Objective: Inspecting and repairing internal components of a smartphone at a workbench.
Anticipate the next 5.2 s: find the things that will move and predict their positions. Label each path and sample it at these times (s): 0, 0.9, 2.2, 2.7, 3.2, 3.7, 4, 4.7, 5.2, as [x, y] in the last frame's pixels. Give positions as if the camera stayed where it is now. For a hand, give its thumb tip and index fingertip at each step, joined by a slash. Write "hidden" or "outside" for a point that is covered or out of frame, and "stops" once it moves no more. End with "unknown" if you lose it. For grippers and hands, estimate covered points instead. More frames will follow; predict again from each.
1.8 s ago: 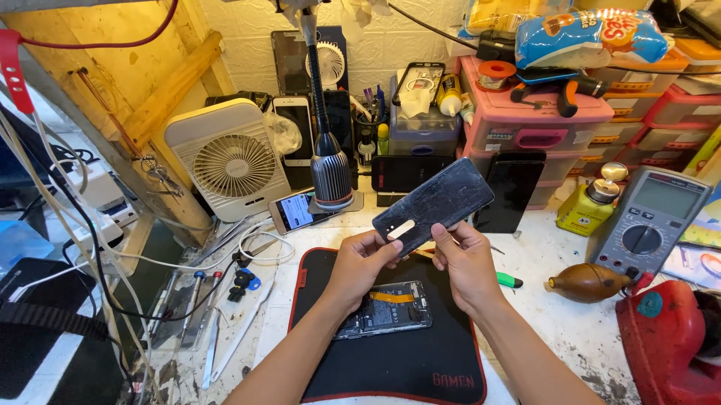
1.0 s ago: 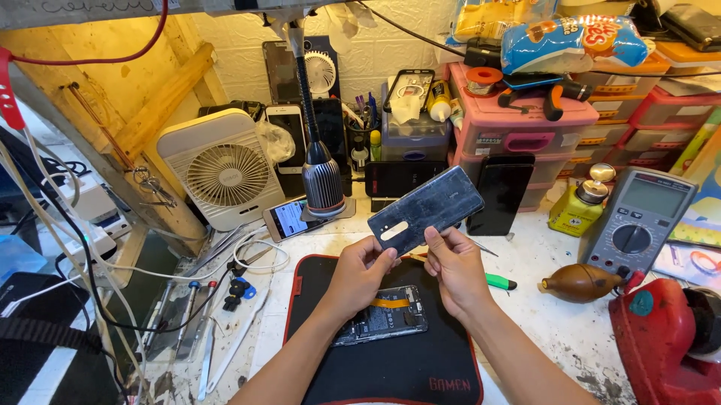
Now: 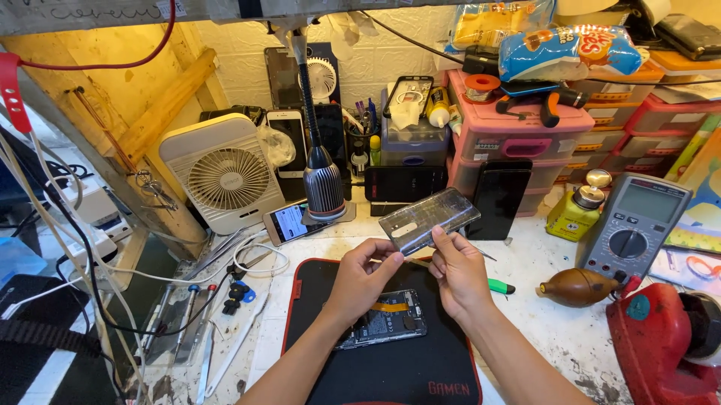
dark blue phone back cover: [429, 219] [427, 219] [448, 217] [503, 203] [482, 207] [437, 239] [431, 240] stops
green-handled scraper blade: [495, 285] [495, 285] [495, 285] [558, 296] [519, 205] [414, 231] [409, 236] [415, 230] [408, 230]
left hand: [398, 253]/[402, 252] [388, 248]/[396, 252] [377, 245]/[378, 224] [464, 278]/[459, 277] [404, 217]/[395, 183] [401, 243]/[406, 218] [400, 243]/[405, 217] [394, 239]/[400, 214] [393, 238]/[400, 214]
right hand: [436, 228]/[436, 242] [425, 234]/[421, 243] [433, 243]/[462, 189] [476, 211]/[540, 182] [450, 219]/[493, 192] [410, 239]/[441, 221] [404, 246]/[435, 223] stops

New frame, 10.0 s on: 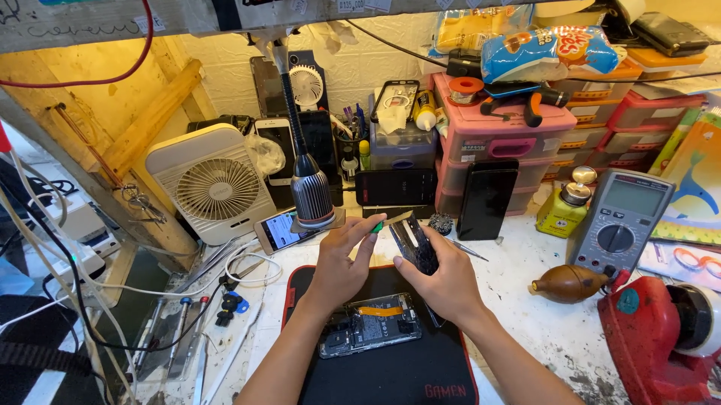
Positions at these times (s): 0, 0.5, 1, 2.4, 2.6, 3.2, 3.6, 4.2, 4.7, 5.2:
dark blue phone back cover: [416, 246] [421, 249] [430, 274] [419, 242] stops
green-handled scraper blade: [379, 227] [358, 229] [376, 225] [385, 234] [384, 234] [385, 235] [382, 234] [381, 234] [380, 233] [372, 226]
right hand: [392, 258]/[418, 226] [405, 250]/[406, 239] [425, 236]/[391, 262] [395, 262]/[419, 212] stops

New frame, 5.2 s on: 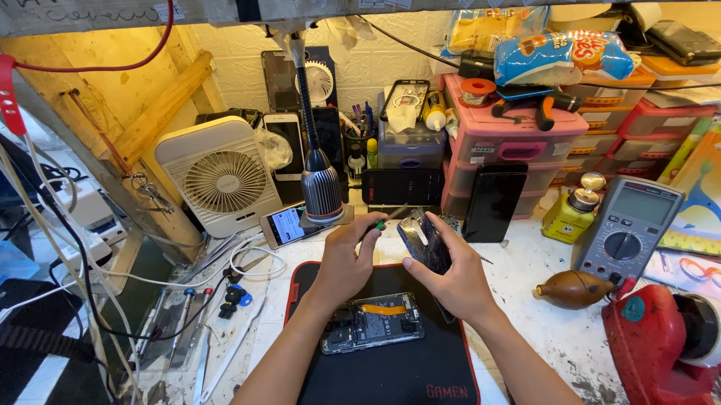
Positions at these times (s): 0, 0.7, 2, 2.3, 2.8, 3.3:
green-handled scraper blade: [381, 225] [360, 236] stops
left hand: [375, 232]/[385, 214] [387, 235]/[392, 236] stops
right hand: [403, 262]/[426, 214] [400, 266]/[430, 212] [399, 268]/[428, 214] [400, 268]/[428, 218] [399, 271]/[435, 215] [398, 276]/[428, 218]

